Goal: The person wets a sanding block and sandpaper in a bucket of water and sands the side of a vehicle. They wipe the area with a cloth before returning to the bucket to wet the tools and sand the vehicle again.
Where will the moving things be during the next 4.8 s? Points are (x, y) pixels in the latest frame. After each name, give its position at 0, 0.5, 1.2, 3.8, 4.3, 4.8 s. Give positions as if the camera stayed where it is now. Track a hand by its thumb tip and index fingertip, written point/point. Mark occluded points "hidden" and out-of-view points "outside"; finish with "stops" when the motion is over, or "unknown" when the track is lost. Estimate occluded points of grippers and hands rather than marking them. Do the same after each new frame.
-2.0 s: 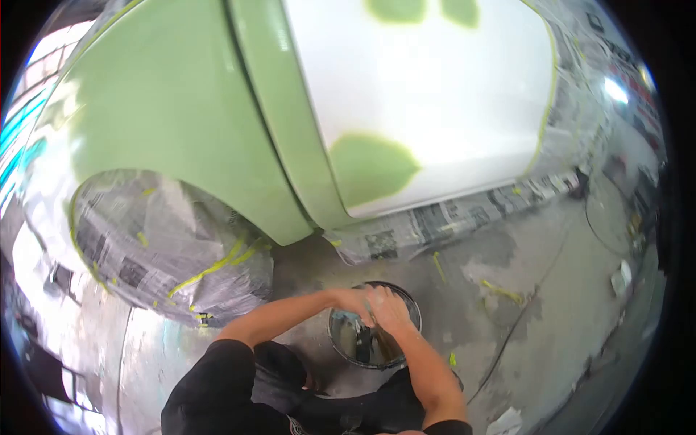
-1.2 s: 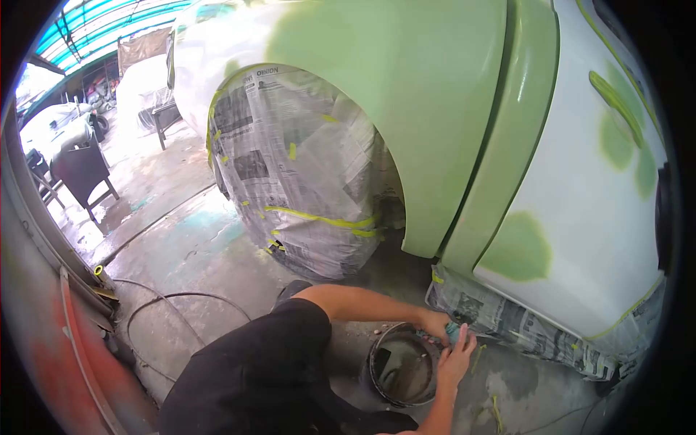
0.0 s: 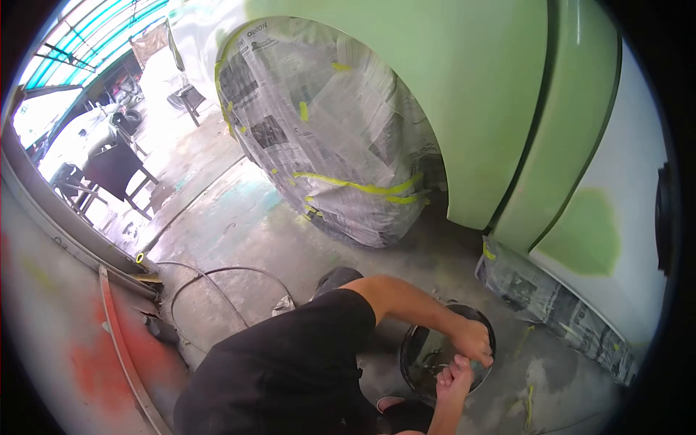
blue cloth: (472, 366) (473, 364) (484, 354) (460, 326) (449, 324) (439, 322)
left hand: (474, 361)/(481, 358) (474, 362)/(486, 357) (488, 346)/(495, 338) (452, 351)/(446, 351) unknown
right hand: (459, 357)/(460, 363) (464, 355)/(463, 367) (491, 358)/(466, 355) (459, 341)/(452, 327) unknown

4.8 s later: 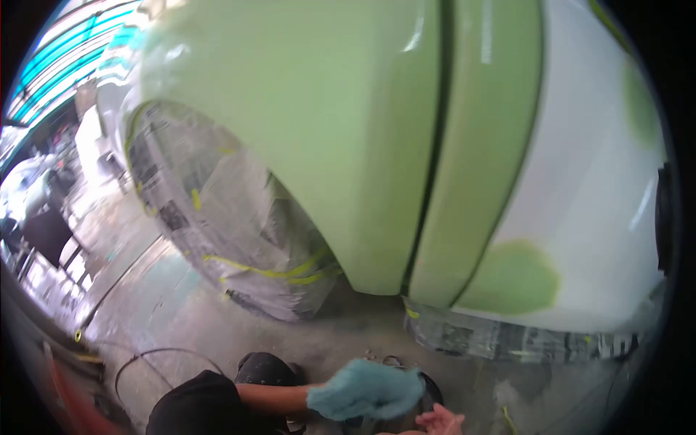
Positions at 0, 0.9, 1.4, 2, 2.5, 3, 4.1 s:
blue cloth: (367, 391) outside (384, 157) (371, 290) (394, 239) (417, 301) (522, 293)
left hand: (367, 390)/(368, 382) outside unknown
right hand: (462, 417)/(436, 408) (434, 413)/(424, 411) unknown

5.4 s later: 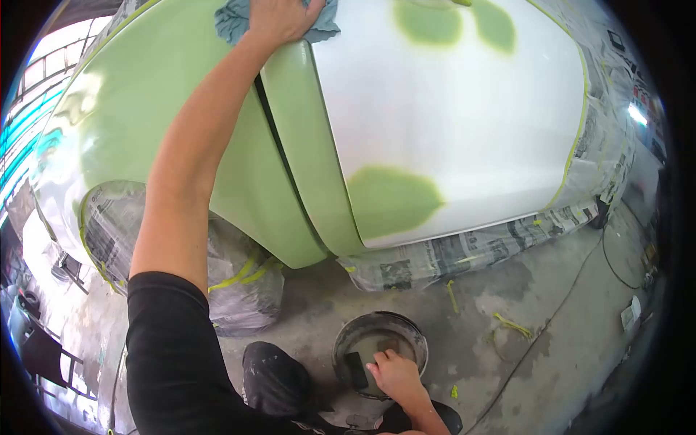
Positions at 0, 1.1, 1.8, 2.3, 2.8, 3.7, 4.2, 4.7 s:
blue cloth: (276, 20) (423, 44) (298, 122) (298, 159) (314, 60) (291, 67) (405, 196) (343, 256)
left hand: (318, 5)/outside (454, 52)/(438, 9) (339, 134)/(322, 96) (325, 158)/(311, 143) (329, 13)/(308, 1) (332, 52)/(319, 20) (415, 212)/(434, 191) (347, 262)/(358, 250)
right hand: (368, 367)/(379, 362) (365, 364)/(378, 359) (374, 370)/(385, 365) (351, 370)/(360, 365) (357, 362)/(369, 357) (352, 364)/(361, 359) (355, 363)/(361, 358) (368, 368)/(370, 362)

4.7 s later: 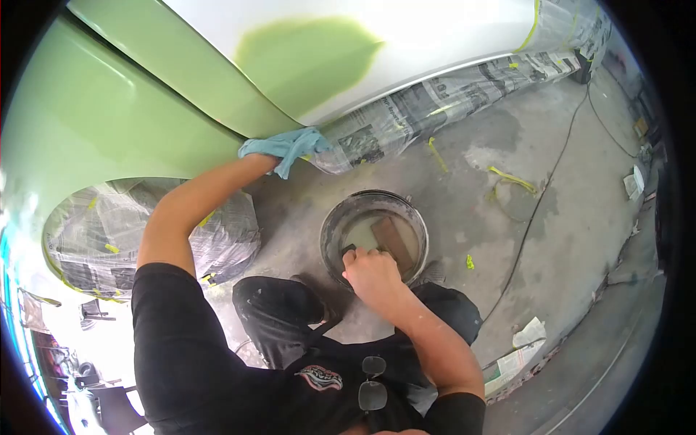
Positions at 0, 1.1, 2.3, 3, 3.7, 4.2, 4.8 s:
blue cloth: (285, 147) (226, 184) (185, 145) (289, 159) (382, 269) stops
black bucket: (374, 241) (374, 241) (374, 241) (374, 242) (378, 244) (364, 242) (252, 310)
left hand: (294, 152)/(303, 134) (230, 193)/(232, 182) (159, 174)/(163, 155) (247, 209)/(254, 214) (358, 254)/(353, 233) (207, 378)/(203, 370) outside
right hand: (357, 271)/(356, 263) (356, 283)/(356, 266) (340, 279)/(346, 264) (408, 240)/(420, 236) (437, 230)/(434, 241) (356, 227)/(362, 243) (207, 317)/(228, 303)

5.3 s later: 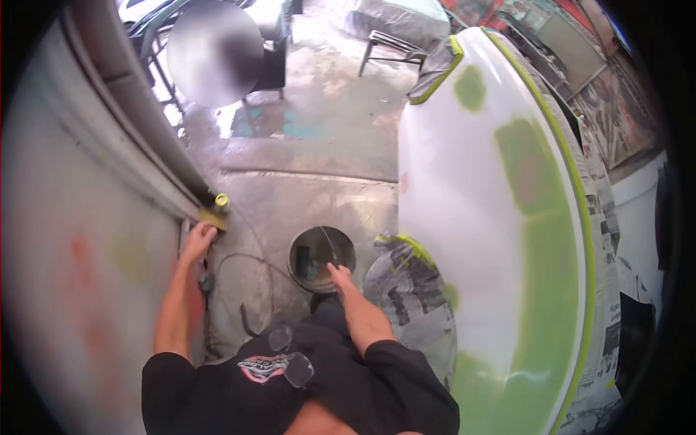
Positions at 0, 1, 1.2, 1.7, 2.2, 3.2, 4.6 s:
black bucket: (321, 259) (350, 160) (354, 152) (360, 129) (380, 124) (466, 121) (520, 147)
left hand: (215, 230)/(213, 223) (222, 140)/(218, 147) (257, 43)/(252, 48) (352, 1)/(350, 2) (343, 9)/(338, 11) (481, 54)/(478, 54) (553, 173)/(552, 175)
right hand: (326, 264)/(338, 265) (348, 165)/(351, 169) (355, 160)/(359, 167) (360, 130)/(359, 139) (372, 123)/(376, 129) (462, 113)/(464, 120) (525, 155)/(523, 157)

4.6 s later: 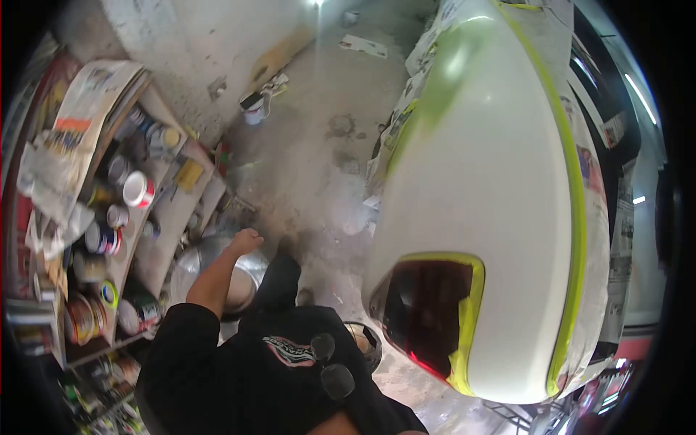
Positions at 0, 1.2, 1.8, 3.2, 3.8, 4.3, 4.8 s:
black bucket: (357, 346) (334, 223) (336, 149) (346, 114) stops
left hand: (262, 240)/(255, 238) (256, 110)/(254, 113) (257, 87)/(255, 89) (338, 37)/(336, 38) (366, 78)/(365, 80) (352, 118)/(353, 121) (352, 129)/(345, 130)
right hand: (353, 327)/(354, 325) (329, 218)/(331, 225) (338, 134)/(339, 142) (330, 108)/(327, 112) (329, 81)/(325, 85) (339, 123)/(337, 121) (353, 126)/(346, 131)

